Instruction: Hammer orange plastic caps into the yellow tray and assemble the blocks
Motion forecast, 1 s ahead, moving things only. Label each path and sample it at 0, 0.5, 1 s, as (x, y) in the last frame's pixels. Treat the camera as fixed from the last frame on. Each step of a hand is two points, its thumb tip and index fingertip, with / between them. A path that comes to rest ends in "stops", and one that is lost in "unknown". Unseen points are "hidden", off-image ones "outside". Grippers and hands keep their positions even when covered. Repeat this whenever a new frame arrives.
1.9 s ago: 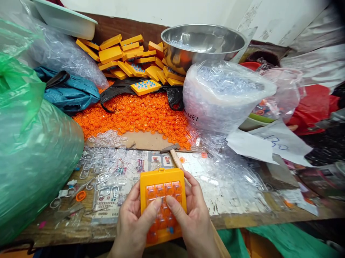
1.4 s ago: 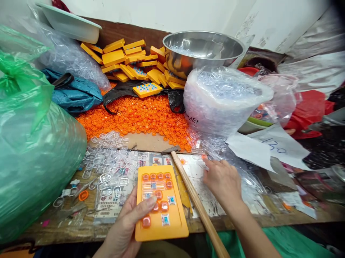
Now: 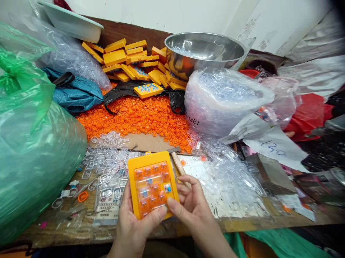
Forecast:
yellow plastic tray: (153, 186) (156, 194) (156, 200)
long clear plastic cover: (165, 214) (165, 211) (164, 222)
left hand: (168, 203)/(145, 176) (171, 213)/(146, 177) (168, 224)/(149, 181)
right hand: (175, 192)/(180, 177) (218, 95)/(222, 91) (234, 88)/(230, 96)

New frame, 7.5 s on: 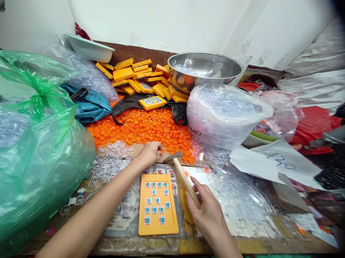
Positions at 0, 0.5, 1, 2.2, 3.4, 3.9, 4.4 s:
wooden-handled hammer: (187, 184) (189, 205) (170, 201) (198, 203) (197, 202) (193, 204) (189, 207)
left hand: (164, 150)/(163, 150) (148, 180)/(154, 170) (145, 184)/(149, 170) (157, 168)/(163, 162) (159, 152)/(157, 153) (160, 188)/(166, 172) (159, 186)/(162, 166)
right hand: (188, 191)/(187, 176) (191, 223)/(189, 202) (184, 219)/(177, 198) (196, 219)/(197, 200) (194, 214)/(196, 199) unknown

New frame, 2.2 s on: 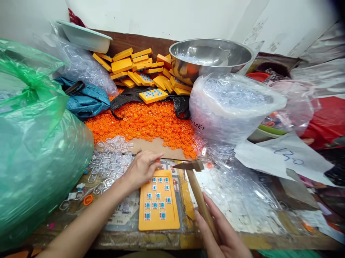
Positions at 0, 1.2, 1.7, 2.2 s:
wooden-handled hammer: (199, 199) (198, 198) (195, 200) (190, 203)
left hand: (157, 164)/(163, 157) (160, 147)/(157, 148) (161, 184)/(166, 168) (159, 181)/(162, 161)

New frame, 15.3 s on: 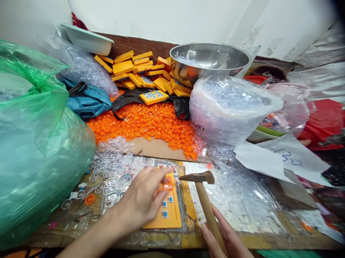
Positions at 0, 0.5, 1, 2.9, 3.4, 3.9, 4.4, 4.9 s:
yellow plastic tray: (167, 202) (167, 202) (167, 202) (167, 202) (165, 196) (161, 201) (159, 201) (163, 199)
wooden-handled hammer: hidden hidden (198, 194) hidden (183, 173) (191, 189) stops
orange plastic cap: hidden (151, 178) (151, 178) (151, 178) (153, 179) (151, 184) (152, 187) (153, 193)
orange plastic cap: hidden (157, 178) (157, 178) (157, 178) (160, 178) (158, 184) (159, 186) (161, 192)
orange plastic cap: hidden (163, 178) (163, 178) (163, 178) (166, 178) (164, 184) (166, 185) (169, 190)
long clear plastic cover: hidden hidden hidden hidden hidden hidden (155, 196) (159, 202)
small clear oval plastic piece: hidden hidden hidden (152, 194) (156, 195) (153, 203) hidden hidden
left hand: (164, 184)/(172, 168) (160, 204)/(171, 184) (152, 202)/(157, 180) (145, 190)/(153, 189) (152, 184)/(144, 172) (157, 188)/(152, 174) (158, 197)/(150, 171) (158, 197)/(147, 175)

